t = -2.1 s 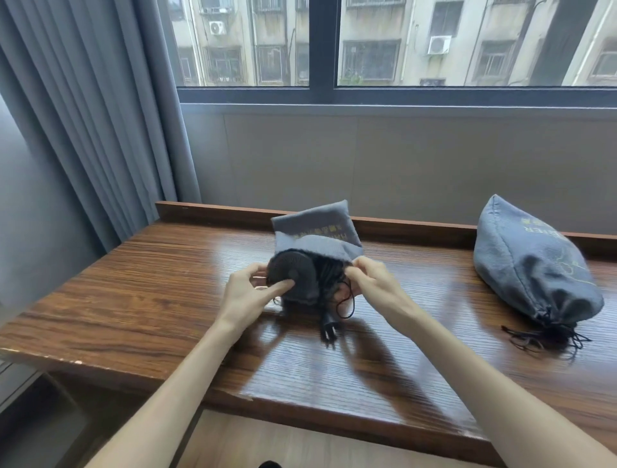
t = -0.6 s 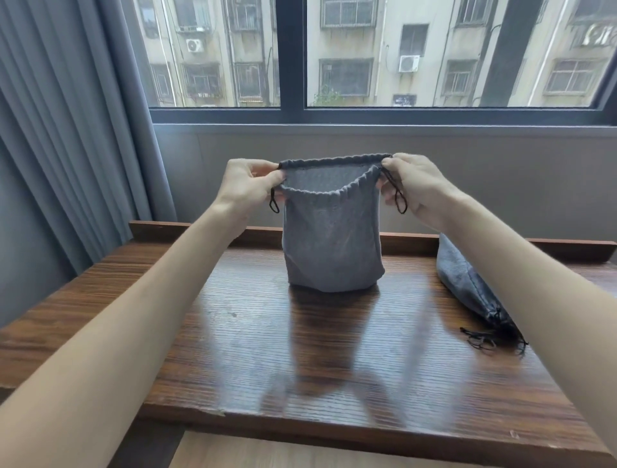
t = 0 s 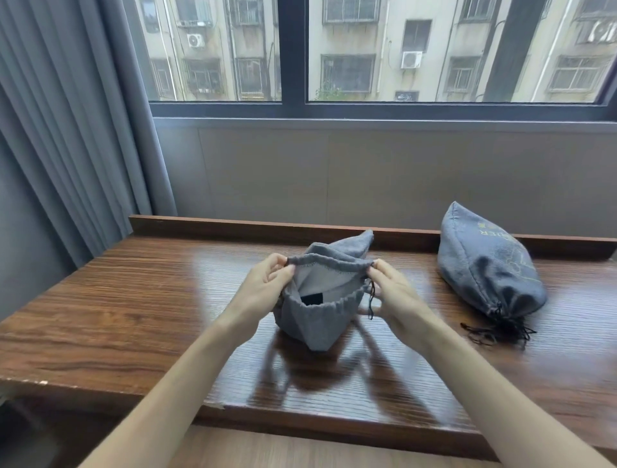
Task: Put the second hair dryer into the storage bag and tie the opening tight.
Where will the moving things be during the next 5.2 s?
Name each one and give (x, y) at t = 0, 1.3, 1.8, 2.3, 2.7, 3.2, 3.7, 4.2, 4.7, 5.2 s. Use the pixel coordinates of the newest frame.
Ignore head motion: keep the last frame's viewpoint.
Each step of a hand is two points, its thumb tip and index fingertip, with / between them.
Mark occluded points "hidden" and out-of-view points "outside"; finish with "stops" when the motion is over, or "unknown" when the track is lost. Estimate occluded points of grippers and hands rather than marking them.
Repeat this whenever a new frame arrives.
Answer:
gray drawstring storage bag: (323, 291) (343, 265) (346, 269) (347, 279) (347, 279) (346, 276) (347, 282) (348, 274) (341, 279) (349, 280)
left hand: (292, 264)/(294, 273) (334, 285)/(329, 275) (299, 302)/(289, 319) (258, 316)/(243, 335) (295, 330)/(290, 297) (299, 312)/(294, 339) (328, 311)/(339, 329) (366, 330)/(370, 360) (349, 325)/(372, 335) (360, 334)/(371, 342)
right hand: (366, 268)/(351, 270) (390, 242)/(392, 254) (416, 305)/(424, 319) (441, 331)/(460, 355) (402, 351)/(400, 315) (407, 328)/(425, 350) (367, 357)/(381, 362) (327, 326)/(359, 327) (346, 294)/(351, 303) (355, 337)/(336, 333)

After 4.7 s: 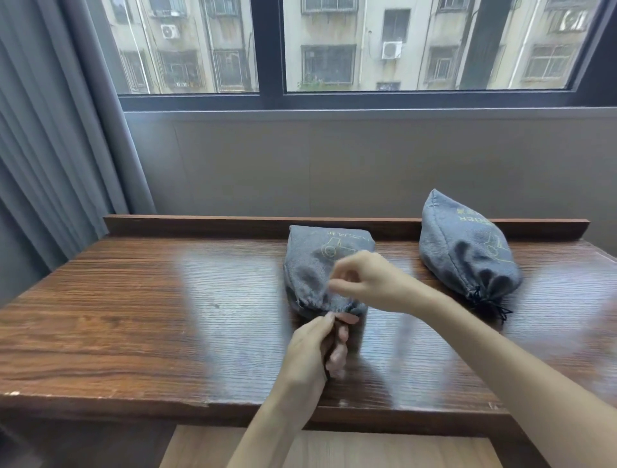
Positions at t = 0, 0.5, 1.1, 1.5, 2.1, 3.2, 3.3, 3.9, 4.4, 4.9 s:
gray drawstring storage bag: (323, 270) (331, 270) (330, 271) (330, 271) (329, 272) (333, 261) (332, 262) (330, 265) (332, 272) (324, 273)
left hand: (332, 315)/(355, 323) (343, 323)/(354, 330) (342, 324)/(349, 337) (330, 315)/(339, 333) (309, 310)/(316, 332) (326, 271)/(334, 275) (323, 274)/(331, 275) (335, 290)/(338, 289) (336, 297)/(338, 302) (334, 299)/(335, 307)
right hand: (328, 284)/(334, 294) (339, 326)/(320, 323) (332, 330)/(331, 331) (333, 312)/(328, 317) (342, 276)/(367, 287) (322, 280)/(324, 292) (325, 279)/(324, 287) (333, 279)/(333, 286) (355, 302)/(365, 314) (336, 273)/(334, 264)

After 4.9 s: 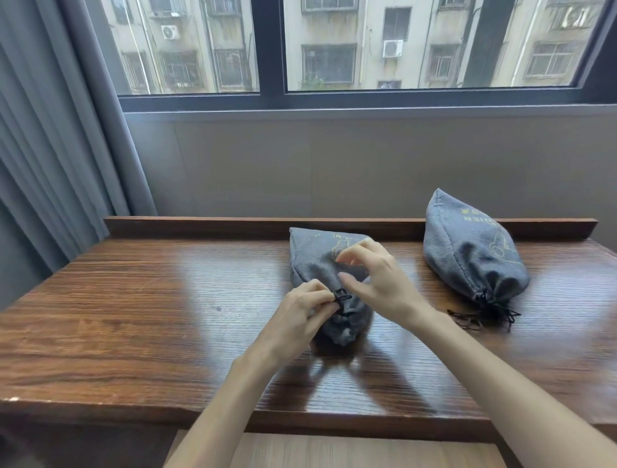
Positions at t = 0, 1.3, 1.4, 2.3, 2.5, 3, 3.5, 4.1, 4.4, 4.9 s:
gray drawstring storage bag: (327, 275) (335, 275) (335, 275) (336, 277) (337, 277) (336, 277) (336, 280) (337, 281) (336, 284) (333, 275)
left hand: (337, 302)/(338, 310) (335, 305)/(334, 309) (335, 304)/(335, 308) (343, 310)/(335, 313) (340, 307)/(337, 309) (334, 314)/(332, 318) (312, 332)/(309, 336) (321, 317)/(309, 323) (317, 265)/(309, 268) (321, 255)/(317, 261)
right hand: (339, 276)/(337, 266) (343, 302)/(338, 309) (343, 302)/(337, 311) (342, 305)/(343, 312) (344, 304)/(338, 307) (347, 308)/(340, 311) (359, 318)/(355, 320) (355, 296)/(358, 307) (370, 265)/(367, 262) (352, 255)/(351, 253)

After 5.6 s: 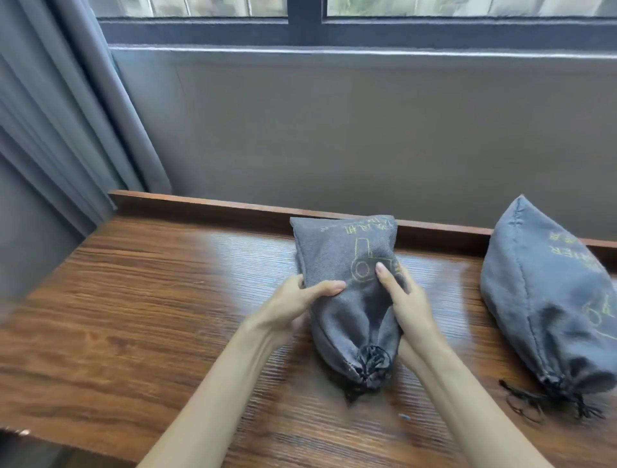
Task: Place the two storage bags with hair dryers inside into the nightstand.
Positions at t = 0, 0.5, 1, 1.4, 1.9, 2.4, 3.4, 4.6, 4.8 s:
gray drawstring storage bag: (349, 292) (255, 279) outside outside outside outside (27, 450) (38, 428) (34, 424)
left hand: (345, 288)/(345, 281) (252, 292)/(250, 280) outside outside outside outside (13, 454)/(12, 460) (15, 442)/(1, 434) (19, 441)/outside
right hand: (373, 265)/(376, 255) (284, 254)/(294, 244) (43, 369)/(59, 346) outside outside outside (31, 431)/(33, 429) (61, 412)/(22, 419) (59, 408)/(29, 409)

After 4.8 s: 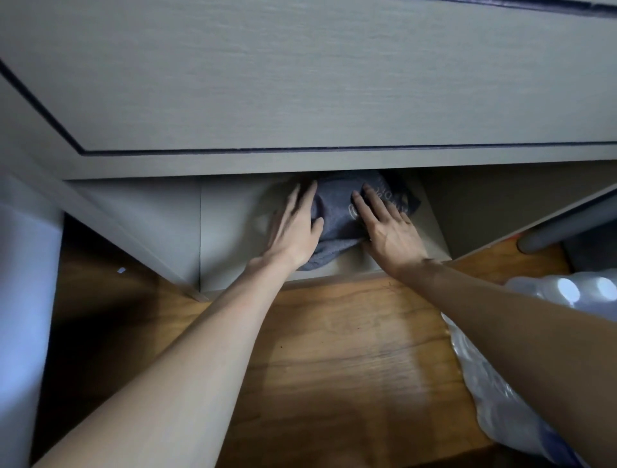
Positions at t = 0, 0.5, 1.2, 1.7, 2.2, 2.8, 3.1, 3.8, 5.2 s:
gray drawstring storage bag: (345, 217) (351, 192) (362, 193) stops
left hand: (319, 216)/(310, 178) (277, 240)/(267, 207) (262, 306)/(247, 258) unknown
right hand: (371, 232)/(358, 190) (386, 204)/(389, 179) (369, 272)/(384, 231) unknown

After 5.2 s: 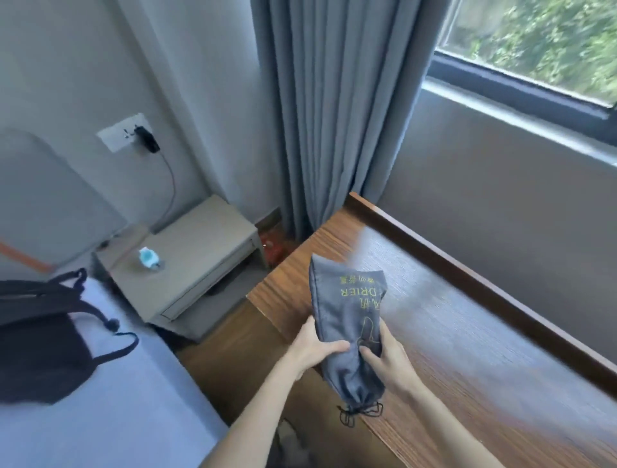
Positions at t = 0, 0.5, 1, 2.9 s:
gray drawstring bag marked DRIER: (349, 331) (208, 342) (201, 340) (202, 306)
left hand: (352, 348)/(331, 325) (213, 356)/(202, 348) (206, 343)/(197, 338) (195, 306)/(194, 310)
right hand: (364, 349)/(360, 317) (226, 349)/(218, 325) (216, 343)/(212, 329) (206, 301)/(205, 296)

